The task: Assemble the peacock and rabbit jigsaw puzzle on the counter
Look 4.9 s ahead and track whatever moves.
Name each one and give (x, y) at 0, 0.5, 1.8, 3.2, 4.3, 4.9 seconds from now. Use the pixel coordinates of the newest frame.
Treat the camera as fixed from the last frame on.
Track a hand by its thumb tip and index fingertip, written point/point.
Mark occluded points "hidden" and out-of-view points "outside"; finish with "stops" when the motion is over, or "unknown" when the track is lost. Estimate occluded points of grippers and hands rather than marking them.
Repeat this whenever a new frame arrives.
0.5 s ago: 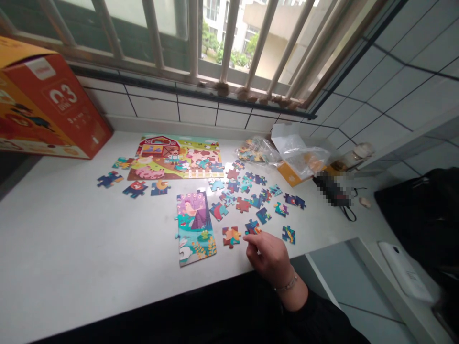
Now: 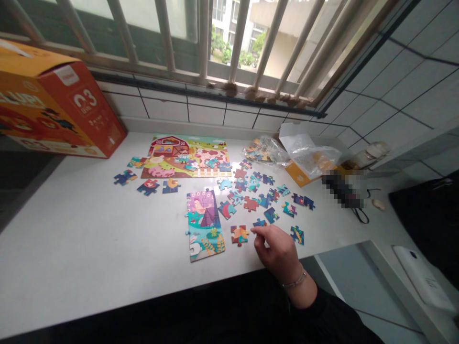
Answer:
light turquoise puzzle piece with white rabbit: (225, 184) (224, 186) (186, 254) (186, 237) (184, 232) (183, 230)
right hand: (260, 234)/(252, 232) (220, 188)/(227, 181) (190, 263)/(179, 235) (201, 246)/(195, 239) (202, 246)/(190, 239) (200, 245)/(190, 238)

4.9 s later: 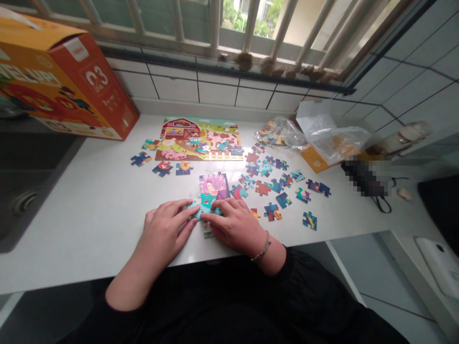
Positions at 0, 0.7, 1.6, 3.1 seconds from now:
right hand: (212, 223)/(203, 217) (212, 226)/(203, 217) (313, 221)/(307, 211) (279, 178)/(276, 173)

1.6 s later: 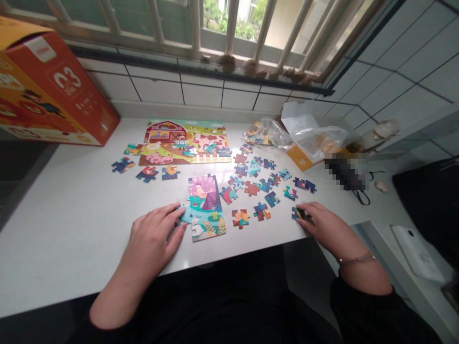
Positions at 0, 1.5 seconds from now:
right hand: (300, 218)/(295, 209) (266, 179)/(264, 174)

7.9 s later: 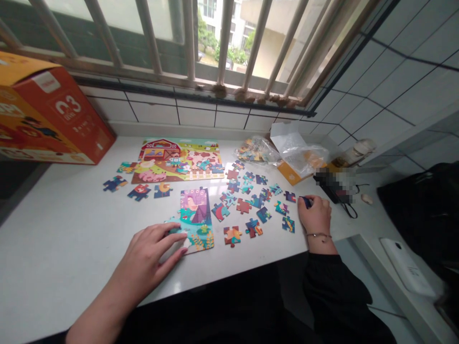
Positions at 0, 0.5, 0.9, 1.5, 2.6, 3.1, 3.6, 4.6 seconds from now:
left hand: (183, 250)/(185, 239) (179, 246)/(184, 239) (178, 246)/(184, 240) (177, 245)/(182, 239) (260, 327)/(241, 321) unknown
right hand: (301, 200)/(306, 199) (294, 206)/(293, 203) (267, 224)/(264, 219) (272, 224)/(264, 224) (214, 246)/(210, 253) (199, 289)/(189, 295) (215, 268)/(208, 273) (262, 211)/(260, 207)

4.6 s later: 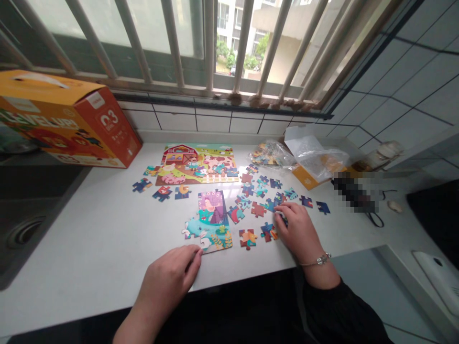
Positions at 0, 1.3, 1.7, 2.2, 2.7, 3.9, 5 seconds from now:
left hand: (198, 255)/(198, 254) (200, 251)/(192, 264) (200, 251)/(191, 264) (200, 251)/(191, 264) (200, 251)/(191, 264) (205, 256)/(202, 242) (202, 252)/(201, 246)
right hand: (278, 214)/(275, 210) (297, 205)/(296, 198) (296, 205)/(296, 198) (297, 205)/(296, 198) (296, 205)/(296, 198) (298, 206)/(296, 198) (335, 211)/(332, 207)

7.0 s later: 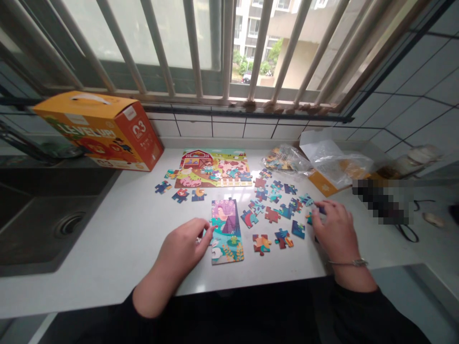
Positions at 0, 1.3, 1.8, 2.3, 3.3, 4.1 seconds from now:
teal puzzle piece with pale pattern: (233, 173) (247, 214) (233, 247) (230, 249) (231, 250) (222, 257)
left hand: (211, 227)/(208, 234) (204, 261)/(211, 254) (197, 267)/(209, 259) (202, 269)/(213, 261) (202, 269)/(214, 261) (216, 263)/(212, 253)
right hand: (314, 211)/(313, 205) (246, 217)/(244, 208) (240, 258)/(233, 245) (237, 260)/(231, 250) (237, 259)/(232, 246) (235, 282)/(239, 262)

